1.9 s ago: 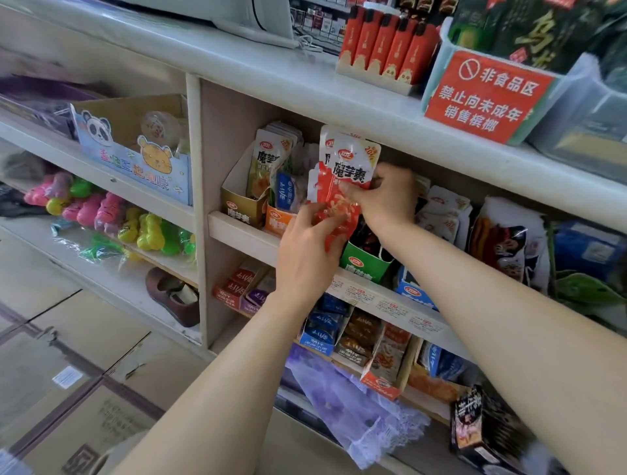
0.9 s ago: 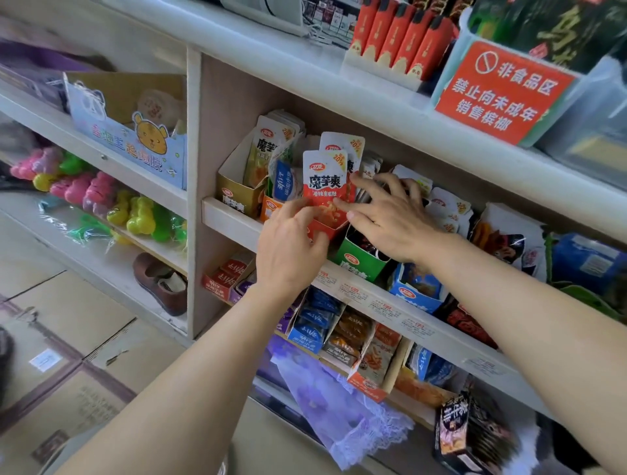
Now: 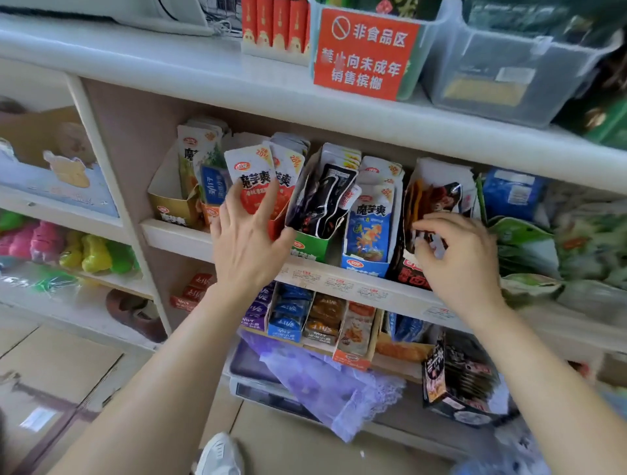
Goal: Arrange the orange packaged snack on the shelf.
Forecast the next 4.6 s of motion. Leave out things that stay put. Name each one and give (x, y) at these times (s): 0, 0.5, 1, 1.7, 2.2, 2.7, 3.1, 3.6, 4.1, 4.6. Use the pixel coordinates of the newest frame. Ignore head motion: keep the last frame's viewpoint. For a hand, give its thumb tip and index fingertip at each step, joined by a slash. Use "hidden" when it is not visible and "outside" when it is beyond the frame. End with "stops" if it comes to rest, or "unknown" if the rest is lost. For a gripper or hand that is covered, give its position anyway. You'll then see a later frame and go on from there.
bunch of red snack packets: hidden (426, 217) (426, 217) (467, 212) (518, 243) (533, 255) (532, 259) (509, 261) (538, 258) (424, 270)
bunch of orange snack packets: hidden hidden (453, 218) (453, 218) (453, 218) (453, 231) (459, 227) (448, 225) (512, 228) (358, 246)
left hand: (285, 226)/(271, 179) (270, 223)/(260, 210) (360, 258)/(355, 224) (399, 280)/(411, 246) (404, 249)/(411, 233) (408, 229)/(462, 218) (428, 241)/(444, 222) (419, 239)/(428, 232) (458, 206)/(447, 202) (306, 227)/(301, 235)
right hand: (421, 239)/(414, 224) (422, 279)/(416, 249) (423, 236)/(434, 216) (485, 219)/(486, 187) (550, 249)/(560, 226) (571, 267)/(564, 250) (568, 273)/(561, 259) (538, 267)/(535, 258) (561, 270)/(571, 255) (457, 287)/(470, 245)

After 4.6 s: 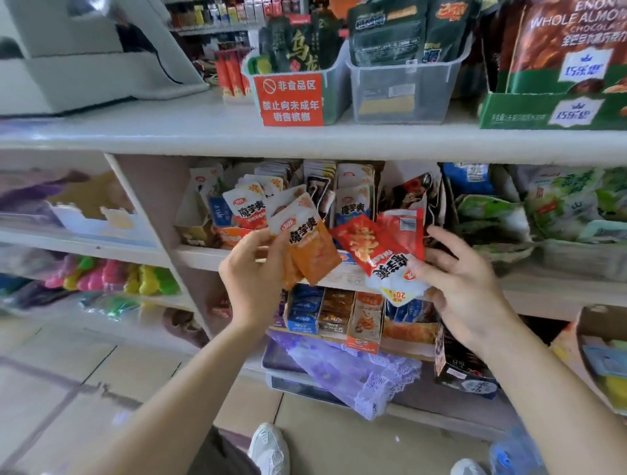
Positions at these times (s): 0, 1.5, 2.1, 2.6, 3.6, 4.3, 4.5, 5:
bunch of red snack packets: (384, 253) (272, 263) (270, 250) (259, 225) (365, 227) (225, 207) (229, 204) (245, 214)
bunch of orange snack packets: (304, 240) (142, 216) (154, 238) (196, 258) (253, 237) (181, 255) (180, 253) (191, 253)
left hand: (282, 232)/(280, 239) (145, 221)/(157, 232) (144, 238)/(152, 249) (195, 249)/(193, 259) (237, 234)/(239, 245) (176, 246)/(177, 254) (176, 243)/(177, 249) (187, 237)/(192, 246)
right hand: (409, 263)/(422, 226) (301, 265)/(299, 252) (305, 247)/(300, 238) (296, 226)/(294, 220) (399, 224)/(394, 226) (261, 178)/(265, 181) (267, 173)/(270, 175) (265, 198)/(268, 195)

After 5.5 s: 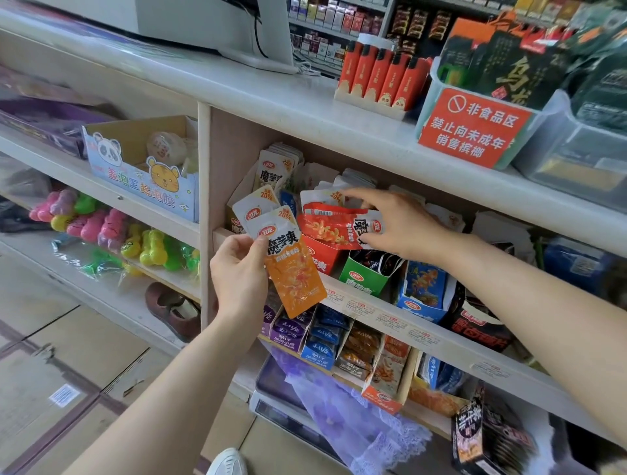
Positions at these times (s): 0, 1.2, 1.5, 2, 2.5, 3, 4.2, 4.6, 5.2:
bunch of orange snack packets: (284, 258) (267, 252) (243, 251) (241, 249) (247, 249) (251, 249) (240, 242) (239, 243) (246, 245)
bunch of green panda snack packets: hidden hidden hidden (295, 204) (295, 204) (295, 204) (289, 215) (293, 216) (305, 186)
left hand: (262, 230)/(266, 243) (242, 222)/(246, 233) (211, 225)/(217, 234) (214, 220)/(218, 232) (221, 219)/(226, 225) (224, 219)/(231, 229) (211, 220)/(217, 228) (213, 220)/(219, 228) (219, 220)/(225, 228)
right hand: (361, 234)/(342, 195) (341, 220)/(328, 189) (313, 225)/(273, 196) (311, 239)/(321, 219) (308, 215)/(280, 166) (314, 214)/(321, 204) (300, 219)/(276, 204) (299, 223)/(280, 210) (321, 170)/(317, 171)

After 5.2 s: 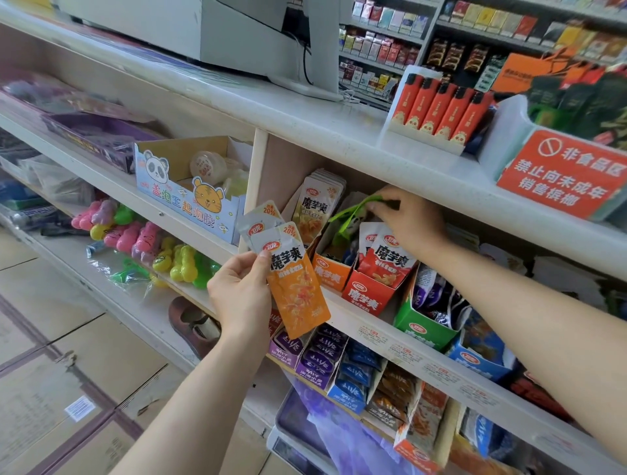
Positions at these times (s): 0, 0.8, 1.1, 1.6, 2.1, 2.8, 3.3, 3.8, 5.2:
bunch of orange snack packets: (289, 275) (301, 268) (331, 289) (386, 336) (500, 393) outside outside outside outside
bunch of green panda snack packets: (353, 217) (375, 223) (406, 238) (570, 298) outside outside outside outside outside
left hand: (264, 248)/(269, 256) (279, 243)/(282, 252) (311, 257)/(310, 270) (375, 294)/(369, 310) (489, 341)/(480, 359) outside outside outside outside
right hand: (370, 201)/(365, 201) (411, 229)/(404, 220) (450, 255)/(442, 244) outside/(612, 309) outside outside outside outside outside

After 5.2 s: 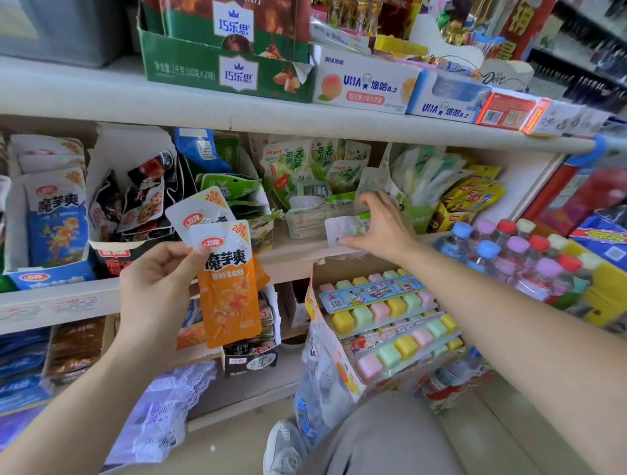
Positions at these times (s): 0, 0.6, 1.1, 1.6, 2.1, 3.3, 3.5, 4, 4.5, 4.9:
bunch of orange snack packets: (224, 279) (232, 277) (218, 276) (200, 278) (122, 307) outside outside outside outside outside
small white sachet: (344, 229) (379, 211) hidden hidden hidden hidden hidden hidden hidden hidden
left hand: (204, 244)/(203, 254) (213, 243)/(212, 255) (195, 243)/(195, 254) (172, 243)/(173, 255) (94, 259)/(97, 280) outside outside outside outside outside
right hand: (339, 241)/(358, 205) (378, 208)/(383, 213) (292, 200)/(313, 173) (291, 248)/(303, 195) (139, 311)/(160, 259) outside outside outside outside outside

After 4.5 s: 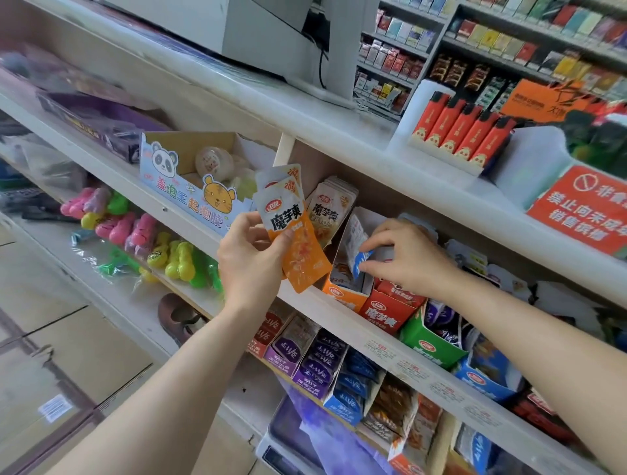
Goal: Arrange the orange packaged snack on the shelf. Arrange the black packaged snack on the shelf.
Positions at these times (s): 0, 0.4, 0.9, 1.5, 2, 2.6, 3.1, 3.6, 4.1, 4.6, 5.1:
bunch of orange snack packets: (291, 235) (295, 241) (355, 266) (391, 288) (450, 370) (454, 365) (474, 368) (454, 366) (415, 327) (473, 452) outside
blue and clear snack packet: (359, 250) (379, 227) (488, 277) (505, 342) stops
orange and white cardboard display box: (348, 272) (348, 272) (348, 272) (348, 272) (348, 272) (354, 262) (359, 275) (341, 297) (347, 295) (398, 378) (443, 431)
left hand: (290, 226)/(276, 220) (294, 233)/(278, 229) (353, 258)/(339, 252) (389, 281)/(373, 272) (450, 360)/(429, 343) (354, 300)/(340, 293) (354, 315)/(347, 304) (326, 380)/(334, 361) (342, 365)/(341, 361) outside outside/(478, 443)
right hand: (357, 262)/(359, 248) (408, 240)/(396, 224) (515, 299)/(520, 280) (542, 356)/(548, 339) (455, 386)/(460, 353) (461, 381)/(469, 358) (477, 384)/(484, 363) (472, 376)/(476, 344) (439, 333)/(456, 302) (475, 469)/(429, 419) outside/(463, 450)

